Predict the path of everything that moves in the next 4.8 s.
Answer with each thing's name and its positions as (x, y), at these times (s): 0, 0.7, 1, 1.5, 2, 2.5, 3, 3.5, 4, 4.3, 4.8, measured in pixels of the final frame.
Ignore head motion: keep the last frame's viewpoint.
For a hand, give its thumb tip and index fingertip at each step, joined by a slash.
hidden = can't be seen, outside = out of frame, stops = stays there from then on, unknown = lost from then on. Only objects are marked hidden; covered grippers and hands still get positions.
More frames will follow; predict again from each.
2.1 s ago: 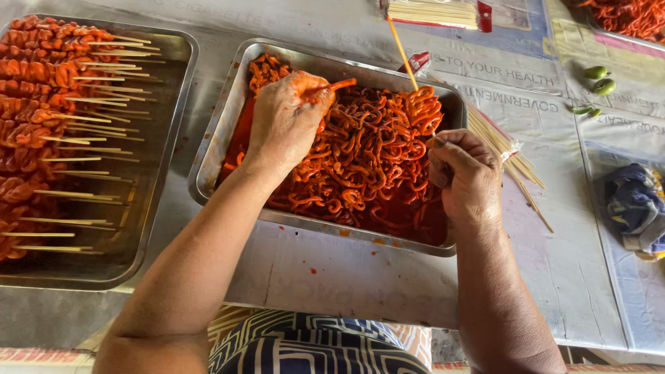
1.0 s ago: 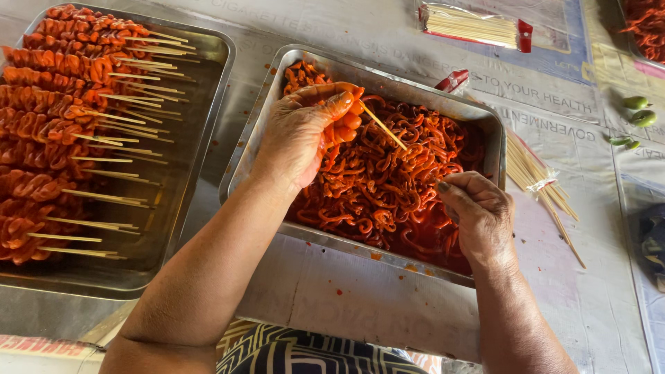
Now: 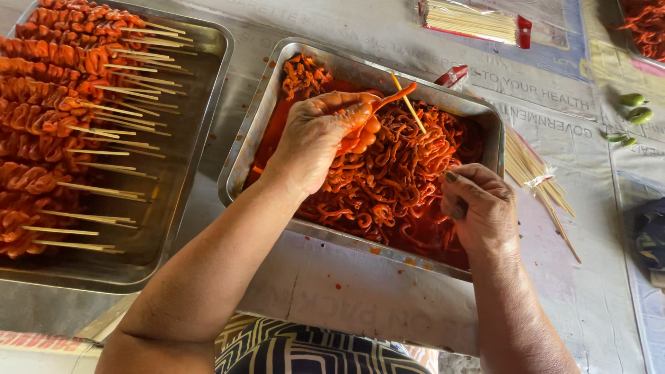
bamboo skewer with marinated intestine: (426, 135) (414, 144) (412, 145) (403, 146) (423, 138) (420, 148) (413, 148) (416, 141) (421, 143) (424, 140) (419, 144)
red marinated intestine strand: (378, 105) (368, 109) (370, 109) (379, 114) (378, 113) (375, 119) (379, 120) (384, 113) (386, 114) (383, 114) (381, 122)
left hand: (365, 105)/(374, 101) (348, 93)/(352, 89) (354, 95)/(359, 93) (376, 113)/(386, 110) (360, 111)/(369, 105) (352, 99)/(357, 94) (362, 102)/(365, 95) (355, 93)/(374, 113) (360, 112)/(364, 104) (362, 110)/(366, 96) (351, 108)/(353, 83)
right hand: (453, 176)/(450, 174) (452, 178)/(458, 172) (451, 179)/(455, 172) (437, 183)/(438, 181) (458, 175)/(461, 171) (458, 180)/(465, 175) (447, 181)/(452, 177) (446, 180)/(451, 176) (452, 178)/(458, 173) (463, 177)/(468, 172) (463, 179)/(472, 172)

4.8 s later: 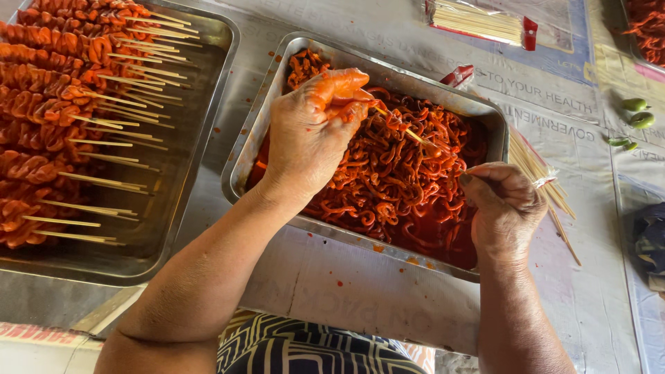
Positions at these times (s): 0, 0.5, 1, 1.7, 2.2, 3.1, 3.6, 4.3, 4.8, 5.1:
bamboo skewer with marinated intestine: (424, 143) (423, 142) (413, 146) (399, 139) (390, 142) (422, 121) (424, 121) (433, 116) (494, 115) (580, 104)
red marinated intestine strand: (389, 121) (383, 118) (382, 117) (392, 135) (391, 139) (424, 119) (425, 119) (433, 111) (497, 109) (592, 91)
left hand: (359, 105)/(361, 79) (361, 103)/(363, 80) (361, 103)/(353, 65) (399, 140)/(392, 100) (407, 154)/(410, 140) (420, 173)/(425, 167) (420, 167)/(423, 170) (408, 199)/(420, 168) (411, 167)/(419, 171) (340, 70)/(339, 55)
right hand: (467, 179)/(476, 173) (468, 179)/(476, 180) (449, 184)/(452, 181) (442, 188)/(446, 185) (440, 184)/(446, 183) (446, 184)/(442, 187) (446, 184)/(443, 184) (488, 167)/(445, 169) (480, 165)/(469, 170) (546, 155)/(534, 169)

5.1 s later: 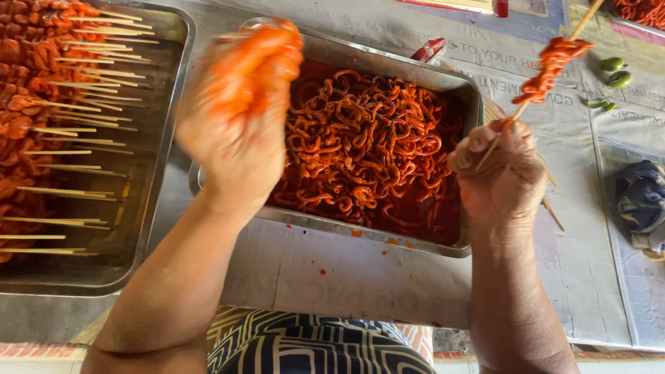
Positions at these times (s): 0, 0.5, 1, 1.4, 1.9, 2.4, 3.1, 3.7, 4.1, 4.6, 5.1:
bamboo skewer with marinated intestine: (547, 73) (582, 68) (651, 108) (662, 102) (639, 86) (621, 81) (626, 72) (507, 71) (498, 74) (438, 93) (389, 121)
red marinated intestine strand: (557, 58) (592, 53) hidden hidden hidden hidden hidden hidden hidden hidden hidden
red marinated intestine strand: hidden hidden hidden hidden hidden hidden (438, 74) (334, 123) (338, 125) (336, 99) (325, 96)
left hand: (287, 55)/(284, 39) (266, 66)/(268, 52) (368, 150)/(374, 154) (393, 187)/(388, 191) (386, 162)/(386, 167) (391, 141)/(389, 148) (443, 69)/(447, 62) (336, 122)/(337, 114) (327, 136)/(336, 138) (341, 79)/(347, 76) (319, 71)/(327, 63)
right hand: (517, 128)/(507, 143) (546, 125)/(533, 135) (637, 124)/(623, 129) (644, 125)/(626, 129) (620, 121)/(601, 117) (599, 122)/(586, 124) (593, 123)/(586, 126) (508, 134)/(506, 135) (504, 134)/(500, 135) (468, 146)/(462, 145) (432, 166)/(425, 155)

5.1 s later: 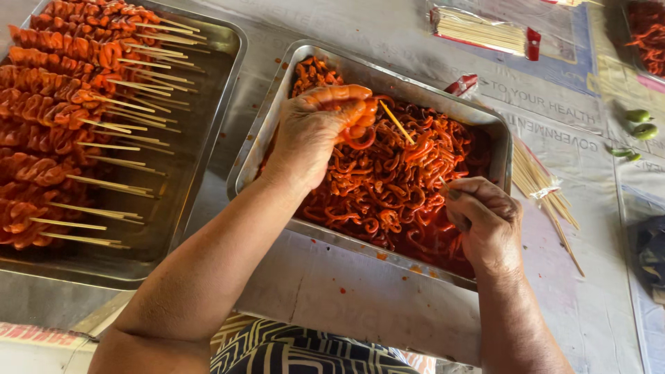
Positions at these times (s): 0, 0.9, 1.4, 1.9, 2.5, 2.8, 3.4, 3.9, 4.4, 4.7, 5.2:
bamboo skewer with marinated intestine: (418, 151) (411, 154) (435, 150) (431, 156) (432, 157) (431, 152) (427, 153) (424, 159) (424, 159) (421, 159) (434, 162)
red marinated intestine strand: (362, 123) (376, 138) (380, 117) (377, 122) (387, 121) (388, 113) (385, 121) (391, 128) (394, 130) (400, 134) (394, 140)
left hand: (360, 100)/(367, 93) (373, 114)/(379, 107) (373, 119)/(378, 113) (375, 119)/(380, 109) (366, 136)/(377, 109) (368, 121)/(373, 108) (370, 115)/(373, 97) (369, 110)/(378, 104) (377, 121)/(384, 110) (388, 136)/(395, 126) (372, 118)/(377, 117)
right hand: (456, 198)/(451, 187) (448, 200)/(441, 188) (471, 188)/(473, 184) (473, 190)/(475, 185) (471, 188)/(475, 189) (467, 186)/(472, 188) (466, 186)/(462, 183) (462, 186)/(456, 190) (464, 188)/(459, 192) (461, 189)/(458, 192) (474, 188)/(479, 180)

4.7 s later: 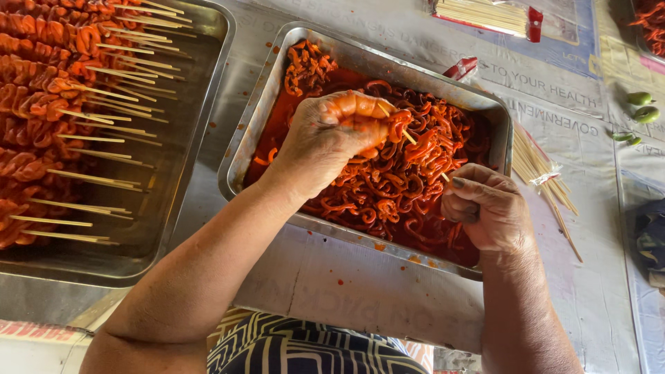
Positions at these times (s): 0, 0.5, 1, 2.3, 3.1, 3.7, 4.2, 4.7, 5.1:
bamboo skewer with marinated intestine: (420, 150) (434, 153) (434, 151) (401, 151) (596, 91) (608, 89) (572, 79) (446, 107) (420, 120)
red marinated intestine strand: (398, 125) (392, 130) (393, 128) (394, 144) hidden hidden hidden hidden hidden
red marinated intestine strand: hidden hidden hidden hidden (382, 148) (420, 103) (393, 113) (367, 122) (353, 98)
left hand: (386, 127)/(393, 116) (368, 107)/(374, 107) (368, 113)/(375, 106) (408, 161)/(408, 146) (373, 154)/(364, 154) (411, 96)/(413, 95) (378, 95)/(396, 91) (372, 93)/(377, 81) (350, 73)/(356, 68)
right hand: (461, 180)/(457, 183) (474, 180)/(480, 172) (476, 178)/(482, 174) (443, 185)/(449, 182) (577, 142)/(566, 158) (583, 146)/(572, 162) (553, 147)/(548, 162) (477, 158)/(473, 162) (461, 166)/(457, 164)

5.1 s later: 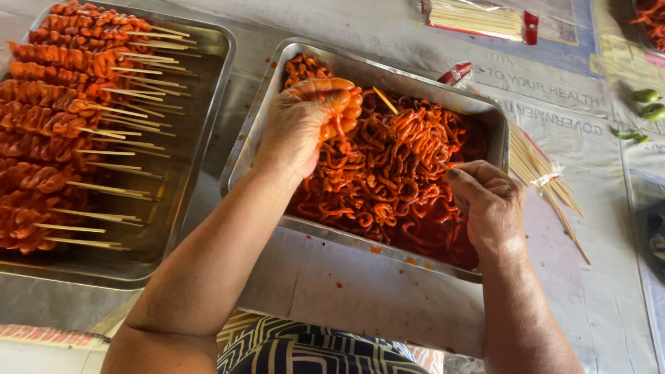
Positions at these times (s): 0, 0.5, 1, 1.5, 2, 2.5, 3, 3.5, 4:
bamboo skewer with marinated intestine: (412, 131) (404, 142) (403, 141) (419, 135) (411, 142) (408, 142) (423, 135) (415, 144) (412, 145)
red marinated intestine strand: (346, 114) (351, 115) (357, 117) (367, 110) (366, 111) (369, 113) (379, 111) (367, 120) (365, 121)
left hand: (341, 91)/(347, 87) (341, 94)/(348, 87) (353, 104)/(360, 97) (355, 109)/(359, 106) (348, 99)/(354, 96) (359, 106)/(366, 101) (362, 115)/(369, 109) (353, 104)/(357, 102) (354, 105)/(358, 102)
right hand: (454, 173)/(450, 171) (443, 179)/(441, 181) (440, 180)/(437, 180) (453, 174)/(454, 170) (451, 174)/(454, 172) (444, 176)/(448, 173) (458, 171)/(459, 169) (456, 174)/(464, 173) (456, 174)/(463, 173)

